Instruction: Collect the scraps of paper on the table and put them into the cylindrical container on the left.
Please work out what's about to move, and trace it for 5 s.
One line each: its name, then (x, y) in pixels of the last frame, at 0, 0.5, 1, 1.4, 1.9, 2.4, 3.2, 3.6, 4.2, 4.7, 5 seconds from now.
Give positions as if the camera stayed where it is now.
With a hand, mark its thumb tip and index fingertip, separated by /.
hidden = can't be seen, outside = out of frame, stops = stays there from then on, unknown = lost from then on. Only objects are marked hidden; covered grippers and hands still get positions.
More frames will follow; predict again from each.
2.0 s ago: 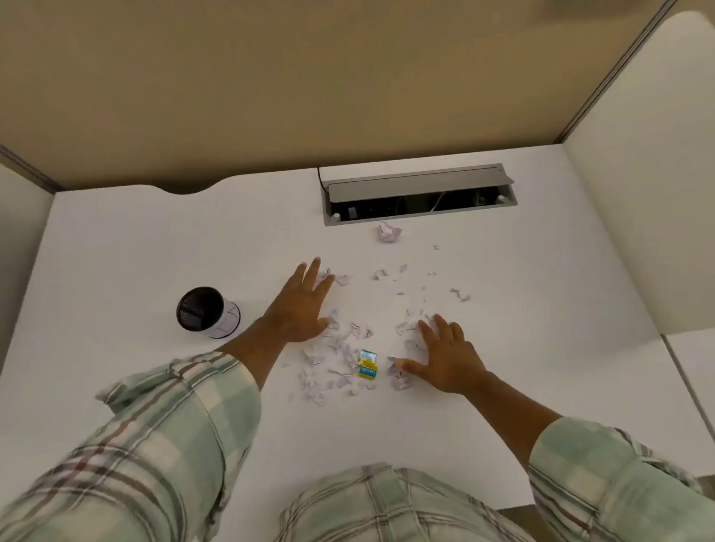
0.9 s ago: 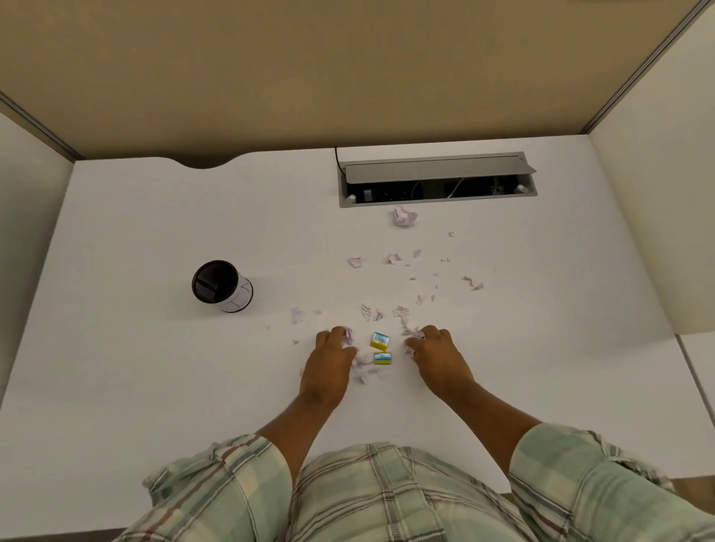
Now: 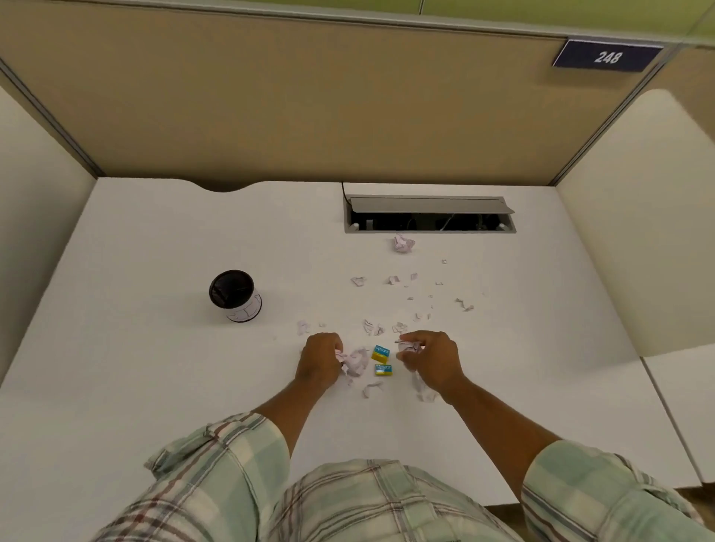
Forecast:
bunch of white paper scraps: (356, 361) (270, 314) (222, 282) (224, 289) (232, 288) (234, 293) (232, 286) (234, 291) stops
left hand: (334, 362)/(339, 358) (250, 318)/(246, 309) (215, 289)/(206, 285) (216, 291)/(207, 286) (211, 287)/(213, 280) (215, 279)/(222, 274) (229, 332)/(214, 320) (218, 327)/(219, 333) (212, 284)/(216, 282) (220, 325)/(211, 306) (249, 333)/(228, 313)
right hand: (396, 356)/(401, 341) (287, 313)/(288, 300) (215, 291)/(221, 273) (227, 285)/(228, 276) (242, 290)/(241, 283) (250, 298)/(236, 288) (233, 298)/(228, 297) (243, 276)/(241, 286) (272, 254)/(268, 258) (266, 258)/(244, 243) (286, 280)/(263, 263)

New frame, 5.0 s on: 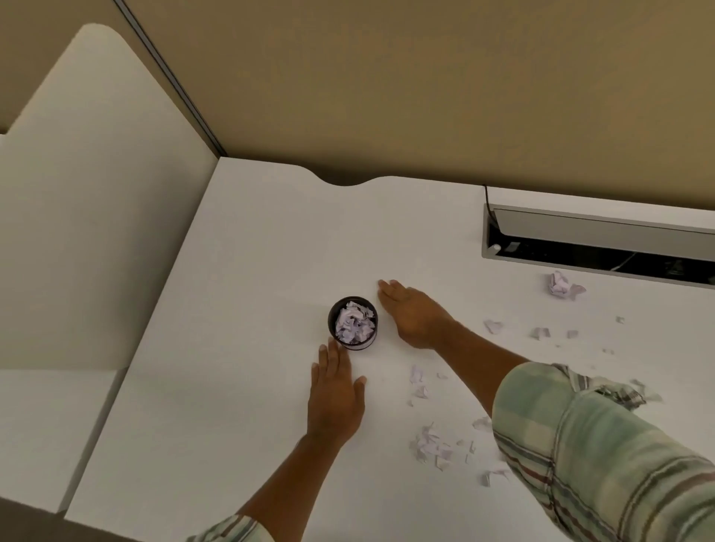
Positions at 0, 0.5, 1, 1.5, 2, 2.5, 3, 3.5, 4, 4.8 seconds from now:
crumpled paper ball: (564, 286) (564, 286) (564, 286) (555, 291) (532, 412) (570, 471) (542, 453) (537, 454) (543, 452) (367, 319)
left hand: (359, 373)/(337, 342) (437, 434)/(412, 396) (474, 383)/(456, 353) (521, 371)/(508, 329) (491, 465)/(490, 416) (487, 496)/(440, 424) (505, 486)/(484, 433) (480, 466)/(478, 452) (452, 456)/(463, 461) (356, 330)/(356, 331)
right hand: (407, 314)/(382, 287) (456, 425)/(432, 390) (553, 340)/(556, 307) (544, 330)/(558, 295) (550, 450)/(544, 408) (563, 533)/(575, 464) (522, 496)/(546, 438) (549, 476)/(544, 461) (535, 471)/(543, 461) (360, 334)/(367, 323)

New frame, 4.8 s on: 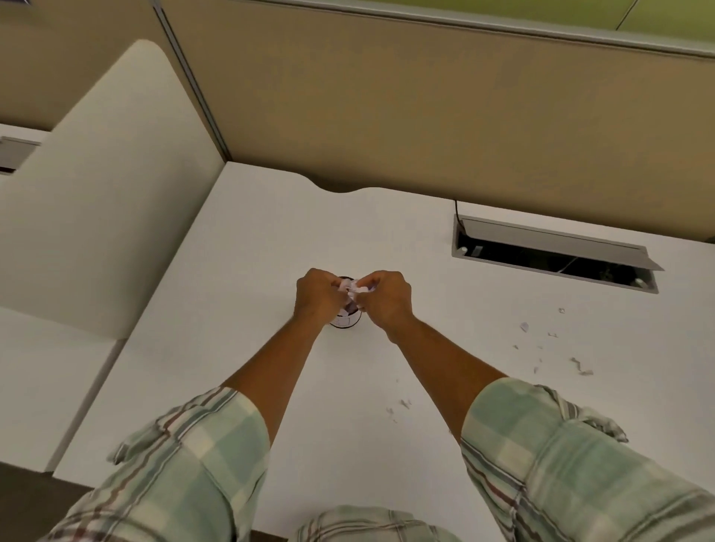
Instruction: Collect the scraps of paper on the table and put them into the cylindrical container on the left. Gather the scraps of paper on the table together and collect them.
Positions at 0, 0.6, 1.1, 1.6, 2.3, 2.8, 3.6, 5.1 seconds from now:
crumpled paper ball: (355, 289) (337, 294) hidden hidden hidden hidden hidden hidden
left hand: (346, 298)/(346, 298) (321, 293)/(326, 285) (318, 304)/(322, 294) (324, 304)/(323, 295) (369, 314)/(370, 311) (473, 354)/(465, 338) (571, 365)/(552, 326) (469, 387)/(441, 353)
right hand: (349, 299)/(356, 291) (346, 300)/(340, 290) (335, 328)/(340, 305) (339, 320)/(330, 298) (398, 340)/(397, 314) (526, 368)/(537, 341) (556, 334)/(565, 310) (552, 361)/(563, 334)

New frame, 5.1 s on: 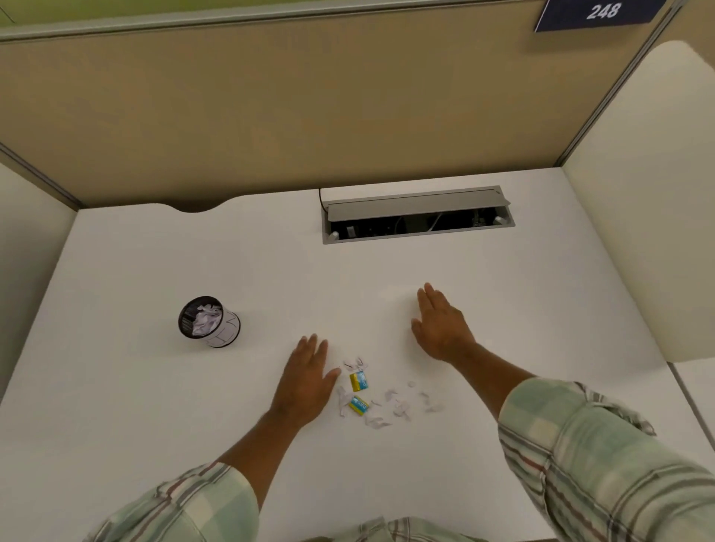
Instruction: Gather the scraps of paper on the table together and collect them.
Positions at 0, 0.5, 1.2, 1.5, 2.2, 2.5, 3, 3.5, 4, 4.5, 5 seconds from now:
small blue and yellow box: (359, 381) (359, 381) (359, 381) (355, 382) (361, 376) (364, 373) (403, 330) stops
small blue and yellow box: (359, 406) (359, 406) (359, 406) (359, 406) (358, 400) (358, 429) (358, 429) (358, 428) (383, 362) (392, 340) (392, 340)
left hand: (334, 369)/(316, 342) (337, 409)/(310, 375) (331, 420)/(320, 389) (302, 424)/(284, 398) (306, 420)/(297, 398) (326, 411)/(316, 389) (323, 381)/(316, 364) (321, 388)/(314, 365) (332, 400)/(320, 368) (354, 388)/(344, 348) (350, 436)/(345, 394)
right hand: (417, 318)/(426, 290) (404, 347)/(411, 317) (375, 413)/(382, 383) (351, 413)/(360, 381) (364, 401)/(362, 394) (376, 377)/(374, 373) (408, 335)/(412, 328) (345, 448)/(361, 412) (382, 366)/(389, 356) (363, 361)/(357, 358) (380, 419)/(375, 413)

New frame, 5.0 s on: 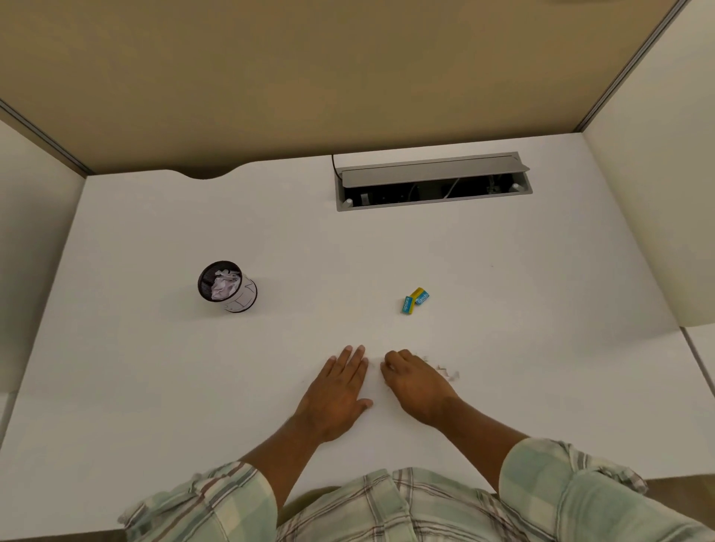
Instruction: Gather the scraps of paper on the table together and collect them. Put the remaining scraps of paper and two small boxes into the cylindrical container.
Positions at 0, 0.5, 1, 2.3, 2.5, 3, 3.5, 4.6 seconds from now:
left hand: (369, 395)/(363, 356) (322, 381)/(302, 370) (361, 380)/(335, 355) (291, 346)/(295, 346) (241, 313)/(250, 312) (186, 286)/(197, 283) (189, 285)/(189, 274) (322, 379)/(318, 369)
right hand: (398, 380)/(392, 374) (459, 365)/(462, 357) (383, 395)/(398, 357) (326, 344)/(327, 341) (267, 310)/(268, 308) (225, 274)/(219, 275) (224, 274)/(211, 267) (400, 354)/(394, 357)

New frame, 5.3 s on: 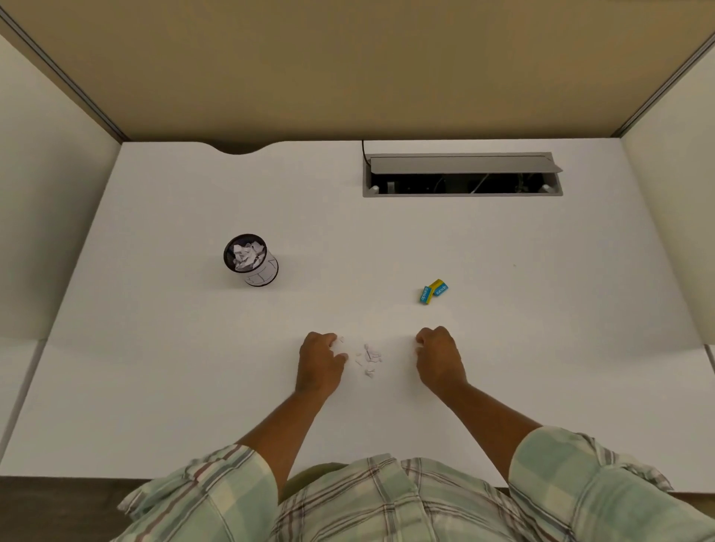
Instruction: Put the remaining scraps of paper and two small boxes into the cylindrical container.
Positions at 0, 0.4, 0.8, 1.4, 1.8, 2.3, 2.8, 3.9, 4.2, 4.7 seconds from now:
left hand: (344, 355)/(334, 339) (382, 380)/(365, 360) (367, 360)/(364, 371) (348, 364)/(357, 366) (312, 337)/(315, 339) (236, 264)/(237, 263) (226, 256)/(221, 257) (338, 280)/(334, 272) (397, 291)/(389, 283) (437, 294)/(419, 284)
right hand: (424, 346)/(422, 346) (383, 361)/(379, 352) (373, 362)/(369, 360) (376, 359)/(374, 359) (354, 333)/(360, 331) (254, 259)/(259, 253) (249, 248)/(245, 245) (408, 282)/(405, 276) (461, 288)/(460, 283) (447, 289)/(443, 269)

